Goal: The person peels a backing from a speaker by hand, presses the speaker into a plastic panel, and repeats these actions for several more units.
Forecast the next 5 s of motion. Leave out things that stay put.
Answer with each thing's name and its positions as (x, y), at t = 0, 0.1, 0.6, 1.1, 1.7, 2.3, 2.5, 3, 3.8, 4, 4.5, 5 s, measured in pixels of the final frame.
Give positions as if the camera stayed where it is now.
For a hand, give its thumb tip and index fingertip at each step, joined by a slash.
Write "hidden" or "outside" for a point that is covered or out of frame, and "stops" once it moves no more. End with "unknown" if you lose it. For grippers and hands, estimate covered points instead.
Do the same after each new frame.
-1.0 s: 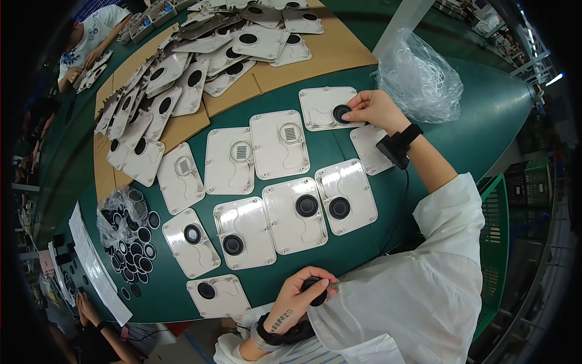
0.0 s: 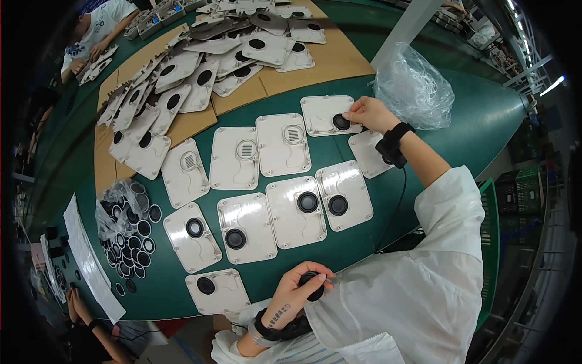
stack of round black speakers: (312, 285) (312, 287) (303, 287) (261, 251) (279, 254) (264, 265) (276, 275) (268, 275) (267, 271) stops
left hand: (322, 276)/(328, 273) (321, 279)/(327, 276) (313, 277)/(320, 271) (259, 255)/(251, 232) (278, 245)/(275, 221) (269, 255)/(266, 231) (258, 258)/(268, 235) (264, 257)/(274, 250) (279, 259)/(281, 252) (280, 260)/(280, 252) (282, 261)/(279, 256) (280, 258)/(276, 255)
right hand: (343, 116)/(353, 113) (342, 115)/(353, 113) (327, 112)/(349, 108) (298, 233)/(294, 228) (308, 243)/(305, 242) (286, 254)/(283, 248) (302, 248)/(297, 242) (296, 255)/(285, 258) (293, 255)/(284, 250) stops

